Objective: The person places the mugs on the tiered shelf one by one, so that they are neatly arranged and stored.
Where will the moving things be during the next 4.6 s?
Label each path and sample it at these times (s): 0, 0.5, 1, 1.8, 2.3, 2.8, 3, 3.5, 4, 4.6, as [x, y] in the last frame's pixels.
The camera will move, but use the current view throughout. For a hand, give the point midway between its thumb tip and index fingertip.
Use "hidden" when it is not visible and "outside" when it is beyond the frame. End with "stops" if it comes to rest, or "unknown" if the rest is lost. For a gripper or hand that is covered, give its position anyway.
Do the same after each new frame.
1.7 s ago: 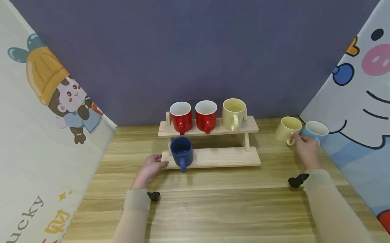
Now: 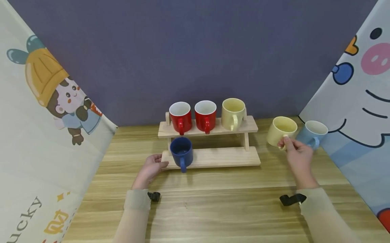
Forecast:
small pale yellow mug: [282, 132] [272, 138] [255, 144] [223, 148] [211, 150] [208, 149] stops
right hand: [286, 140] [277, 148] [260, 156] [225, 161] [212, 162] [208, 161] [207, 161] [208, 161] [225, 158] [262, 145]

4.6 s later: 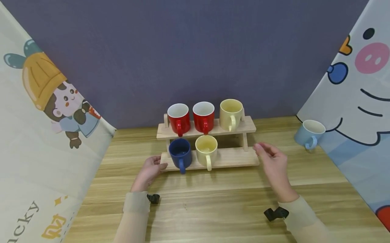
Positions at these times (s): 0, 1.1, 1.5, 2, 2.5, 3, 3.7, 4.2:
light blue mug: [310, 134] [310, 134] [310, 134] [310, 134] [310, 134] [309, 133] [300, 132] [288, 134]
right hand: [260, 145] [325, 131] [321, 137] [318, 139] [314, 139] [313, 138] [304, 138] [290, 143]

